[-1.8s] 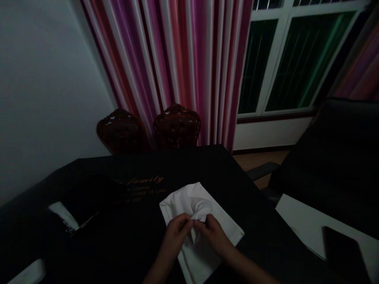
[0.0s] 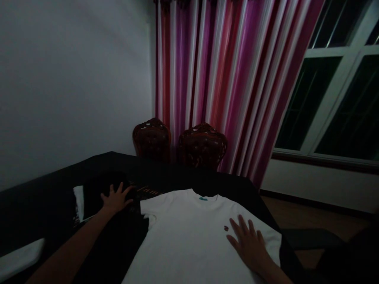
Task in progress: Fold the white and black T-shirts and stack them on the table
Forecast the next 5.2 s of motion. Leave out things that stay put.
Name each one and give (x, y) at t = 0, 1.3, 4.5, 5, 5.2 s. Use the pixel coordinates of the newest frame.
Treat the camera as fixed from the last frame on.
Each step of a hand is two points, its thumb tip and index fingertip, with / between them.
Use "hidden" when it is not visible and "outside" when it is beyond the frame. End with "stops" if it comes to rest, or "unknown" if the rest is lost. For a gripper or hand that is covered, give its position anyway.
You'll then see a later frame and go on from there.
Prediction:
white T-shirt with small chest emblem: (198, 241) outside (174, 251) (183, 254) (182, 255)
left hand: (132, 197)/(131, 187) outside (157, 210)/(150, 215) (171, 221)/(178, 212) unknown
right hand: (231, 237)/(232, 222) (266, 225)/(272, 223) (172, 213)/(179, 198) (193, 183)/(197, 180) (194, 186)/(196, 183)

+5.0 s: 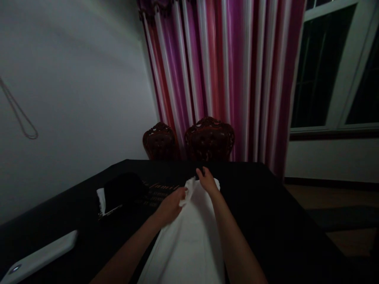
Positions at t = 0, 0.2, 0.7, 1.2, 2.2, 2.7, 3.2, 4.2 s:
white T-shirt with small chest emblem: (192, 235) (192, 237) (190, 236) (189, 239) outside outside outside outside
right hand: (197, 171)/(202, 168) (199, 173)/(202, 171) (200, 192)/(201, 191) (182, 196)/(186, 186) outside unknown

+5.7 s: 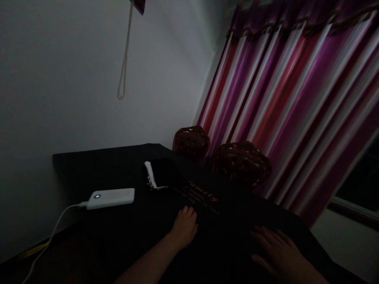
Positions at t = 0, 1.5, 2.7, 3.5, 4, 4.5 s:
black T-shirt with round Chanel logo: (167, 171) (219, 247) (238, 283) (234, 276) outside (290, 283)
left hand: (196, 226)/(198, 220) (196, 224)/(202, 212) (206, 215)/(198, 219) (235, 231)/(225, 221) unknown
right hand: (245, 248)/(240, 227) (249, 260)/(254, 280) outside (296, 244)/(286, 237) unknown

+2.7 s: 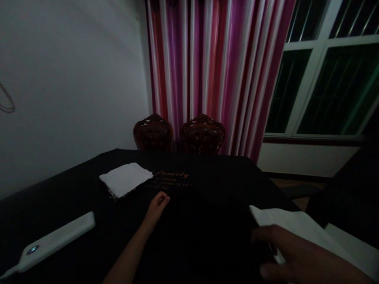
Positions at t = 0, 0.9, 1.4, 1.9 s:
black T-shirt with round Chanel logo: (207, 229) (210, 233) (284, 260) (242, 223)
left hand: (171, 196)/(167, 202) (185, 199)/(178, 195) unknown
right hand: (259, 252)/(250, 240) (224, 184)/(220, 182) outside (344, 105)/(326, 110)

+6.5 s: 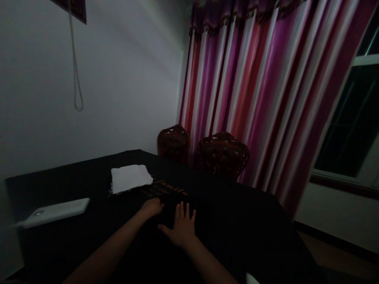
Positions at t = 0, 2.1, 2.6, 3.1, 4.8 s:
black T-shirt with round Chanel logo: (181, 248) hidden outside outside hidden

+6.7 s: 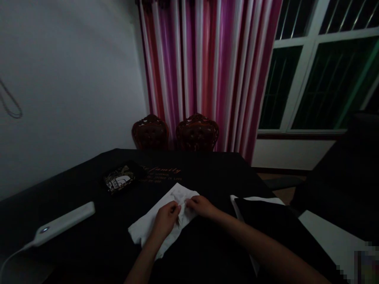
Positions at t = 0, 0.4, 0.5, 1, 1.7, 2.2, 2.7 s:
white T-shirt with blue Track print: (166, 219) (167, 219) (175, 210) (182, 169) (184, 188) (182, 199) (184, 202)
left hand: (180, 207)/(179, 215) (179, 208)/(178, 215) (157, 196)/(155, 198) (89, 118)/(85, 125) (151, 124)/(147, 124) (135, 182)/(137, 176) (154, 179)/(157, 175)
right hand: (187, 201)/(189, 209) (184, 199)/(187, 208) (194, 183)/(193, 188) unknown

